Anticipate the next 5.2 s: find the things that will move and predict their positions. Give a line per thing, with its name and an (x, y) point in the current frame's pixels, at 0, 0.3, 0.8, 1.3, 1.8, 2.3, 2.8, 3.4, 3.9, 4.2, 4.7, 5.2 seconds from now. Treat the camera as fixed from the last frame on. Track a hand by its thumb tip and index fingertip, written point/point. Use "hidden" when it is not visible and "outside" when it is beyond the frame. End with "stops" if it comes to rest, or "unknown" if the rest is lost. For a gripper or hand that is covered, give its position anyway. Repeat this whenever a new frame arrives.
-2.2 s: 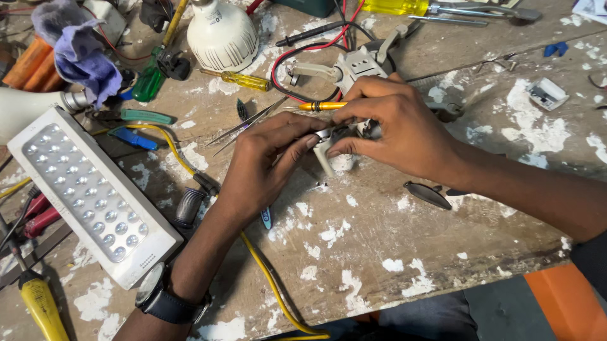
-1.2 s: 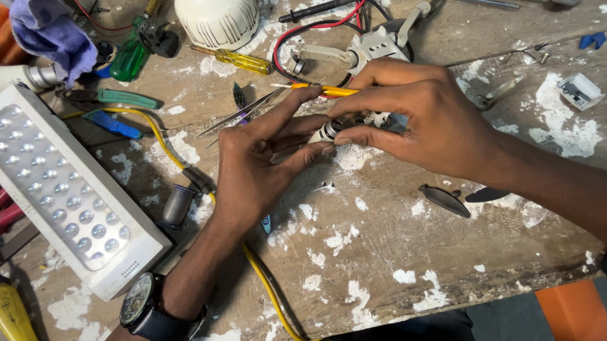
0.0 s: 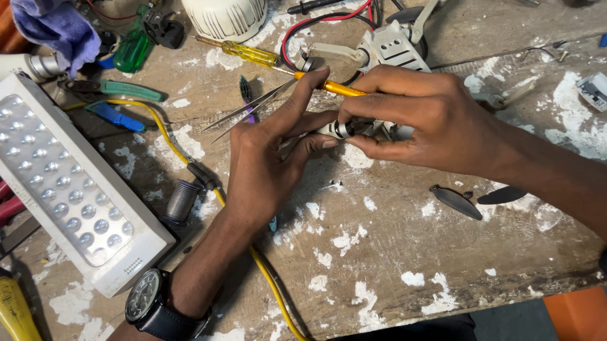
light grey drone body: (398, 57) (398, 56) (394, 52) (394, 51) (392, 53) (394, 70) (394, 70) (389, 81) (382, 64) (382, 65) (378, 65) (378, 56)
grey drone arm with motor: (336, 130) (337, 128) (336, 120) (334, 116) (331, 121) (333, 123) (327, 122) (325, 119) (324, 119) (320, 120) (320, 121) (320, 125)
orange precision screwdriver: (337, 88) (338, 89) (335, 80) (339, 81) (338, 86) (349, 85) (407, 68) (378, 114) (394, 120) (392, 123) (389, 131) (378, 139)
left hand: (315, 140)/(316, 70) (317, 139)/(325, 66) (316, 133)/(317, 65) (319, 131)/(321, 69) (325, 136)/(325, 88) (326, 138)/(327, 103) (316, 134)/(321, 102) (312, 132)/(314, 101) (310, 129)/(306, 94) (307, 129)/(302, 95) (313, 133)/(315, 101) (315, 136)/(317, 104)
right hand: (360, 141)/(344, 114) (358, 136)/(342, 113) (360, 120)/(341, 102) (376, 105)/(340, 91) (343, 116)/(333, 103) (354, 107)/(342, 98) (396, 62)/(401, 79) (389, 121)/(373, 104) (359, 127)/(356, 108) (357, 126)/(361, 116) (351, 135)/(353, 122) (351, 139)/(349, 125)

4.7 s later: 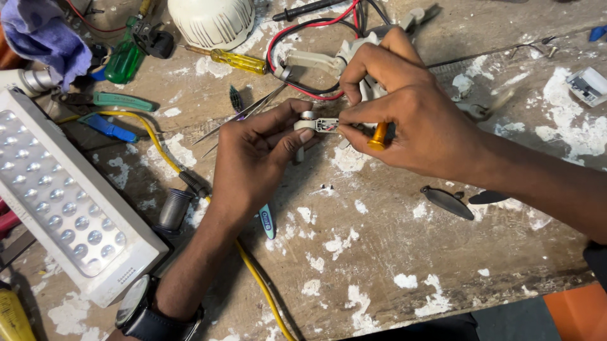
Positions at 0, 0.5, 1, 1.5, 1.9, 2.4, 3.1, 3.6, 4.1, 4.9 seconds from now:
light grey drone body: (368, 66) (368, 58) (375, 54) (381, 56) (381, 55) (382, 58) (384, 61) stops
grey drone arm with motor: (313, 124) (314, 128) (316, 121) (320, 123) (326, 127) (322, 127) (319, 142) (322, 145) stops
orange precision screwdriver: (381, 133) (372, 141) (367, 133) (368, 145) (376, 151) (372, 155) (375, 164) (379, 168) (382, 161) (386, 161)
left hand: (307, 136)/(309, 105) (309, 140)/(310, 107) (311, 134)/(309, 105) (315, 139)/(317, 108) (322, 140)/(323, 114) (319, 139)/(320, 117) (309, 140)/(314, 124) (314, 137)/(318, 126) (315, 133)/(319, 126) (316, 130)/(321, 131)
right hand: (345, 137)/(345, 125) (345, 141)/(342, 127) (342, 141)/(339, 96) (346, 140)/(344, 119) (352, 140)/(357, 126) (347, 148)/(353, 125) (342, 151)/(339, 124) (346, 149)/(341, 126) (348, 150)/(348, 128) (349, 148)/(351, 127)

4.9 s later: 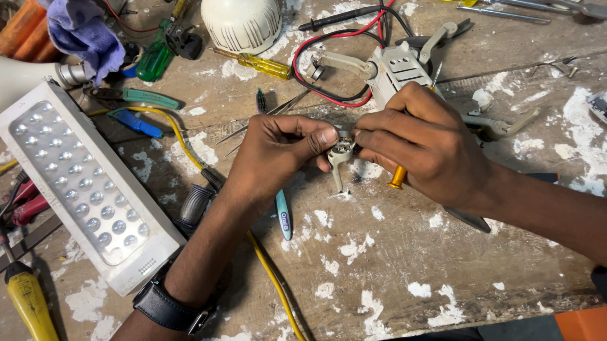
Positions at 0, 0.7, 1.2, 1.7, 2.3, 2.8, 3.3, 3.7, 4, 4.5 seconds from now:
light grey drone body: (400, 74) (400, 72) (397, 66) (398, 68) (401, 94) (400, 108) stops
grey drone arm with motor: (340, 152) (341, 147) (348, 142) (353, 126) (346, 122) (322, 127) (313, 137) (308, 138) (307, 140) (315, 145)
orange precision screwdriver: (401, 170) (403, 167) (412, 143) (419, 125) (428, 121) (469, 40) (463, 76) stops
left hand: (332, 136)/(336, 138) (335, 132)/(341, 125) (342, 145)/(342, 123) (348, 149)/(345, 99) (334, 139)/(334, 99) (313, 143)/(316, 115) (308, 155)/(307, 124) (305, 154)/(305, 125) (308, 158)/(314, 132) (324, 160)/(329, 134)
right hand: (364, 156)/(367, 135) (360, 160)/(368, 134) (362, 136)/(358, 119) (370, 121)/(383, 115) (366, 122)/(375, 109) (416, 66)/(423, 38) (434, 75)/(434, 65) (470, 23)/(473, 10) (519, 24)/(513, 13) (462, 36)/(458, 21)

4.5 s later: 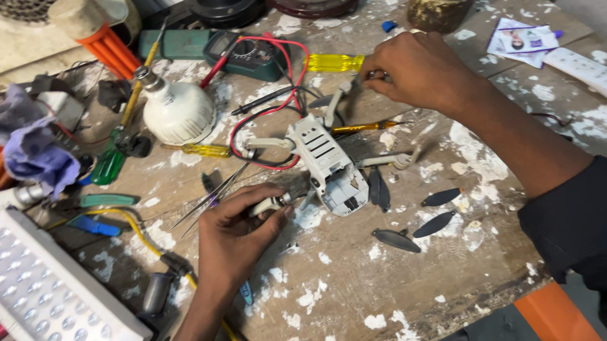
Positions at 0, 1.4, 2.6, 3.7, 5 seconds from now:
grey drone arm with motor: (272, 203) (283, 192) (287, 196) (283, 191) (283, 189)
long metal tweezers: (212, 197) (219, 146) (328, 155) (336, 201) (345, 202)
left hand: (284, 214)/(283, 191) (300, 200)/(295, 173) (307, 202)/(299, 173) (300, 194)/(288, 168) (299, 193)/(288, 171)
right hand: (373, 87)/(367, 76) (248, 131)/(236, 115) (327, 164)/(328, 150) (351, 204)/(330, 191) (365, 215)/(337, 195)

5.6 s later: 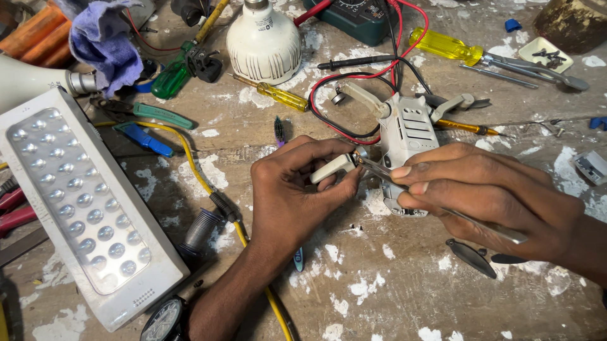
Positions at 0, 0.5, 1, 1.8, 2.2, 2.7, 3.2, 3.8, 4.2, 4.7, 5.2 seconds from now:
grey drone arm with motor: (339, 166) (338, 166) (339, 164) (337, 161) (333, 151) (336, 159) (318, 159) (321, 149) (321, 148) (324, 158) (326, 162)
long metal tweezers: (441, 202) (437, 202) (456, 159) (486, 113) (464, 90) (425, 109) (477, 121) (403, 136) (425, 166) (412, 182) (426, 175)
left hand: (355, 176)/(351, 149) (354, 175)/(351, 149) (353, 175)/(350, 147) (350, 173)/(347, 147) (345, 168)/(347, 137) (362, 177)/(355, 149) (342, 158)/(345, 148) (333, 155)/(337, 124) (327, 159)/(328, 116) (331, 172)/(332, 117) (331, 181)/(339, 125)
right hand: (427, 219)/(423, 191) (425, 217)/(413, 192) (411, 160)/(429, 145) (456, 111)/(477, 104) (461, 81)/(459, 88) (423, 106)/(423, 105) (446, 107)/(467, 89) (395, 141)/(398, 129) (398, 172)/(410, 152) (398, 196)/(409, 174) (402, 177)/(418, 158)

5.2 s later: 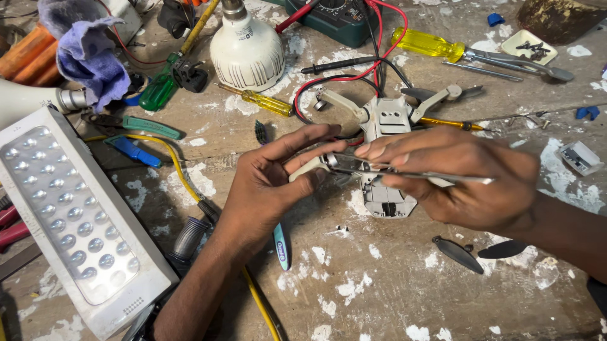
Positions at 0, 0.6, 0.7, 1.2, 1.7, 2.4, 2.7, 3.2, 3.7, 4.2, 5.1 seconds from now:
grey drone arm with motor: (316, 165) (320, 170) (320, 171) (321, 175) (323, 170) (325, 167) (325, 169) (327, 171) (327, 181) (322, 181) (322, 184)
long metal tweezers: (410, 173) (374, 192) (374, 192) (380, 195) (388, 213) (395, 203) (387, 218) (380, 214) (442, 210) (425, 223) (417, 224)
left hand: (321, 183)/(327, 127) (317, 192)/(336, 157) (316, 195)/(334, 157) (324, 194)/(326, 169) (327, 186)/(327, 137) (332, 185)/(334, 141) (329, 188)/(335, 144) (329, 188)/(335, 147) (325, 197)/(340, 159) (317, 196)/(331, 162) (316, 197)/(333, 168)
right hand: (387, 177)/(401, 157) (375, 216)/(389, 201) (377, 216)/(393, 201) (378, 211)/(396, 196) (385, 227)/(410, 222) (381, 208)/(402, 196) (382, 229)/(405, 224) (388, 237)/(400, 226) (418, 222)/(396, 202) (395, 228)/(378, 212) (389, 225)/(377, 214)

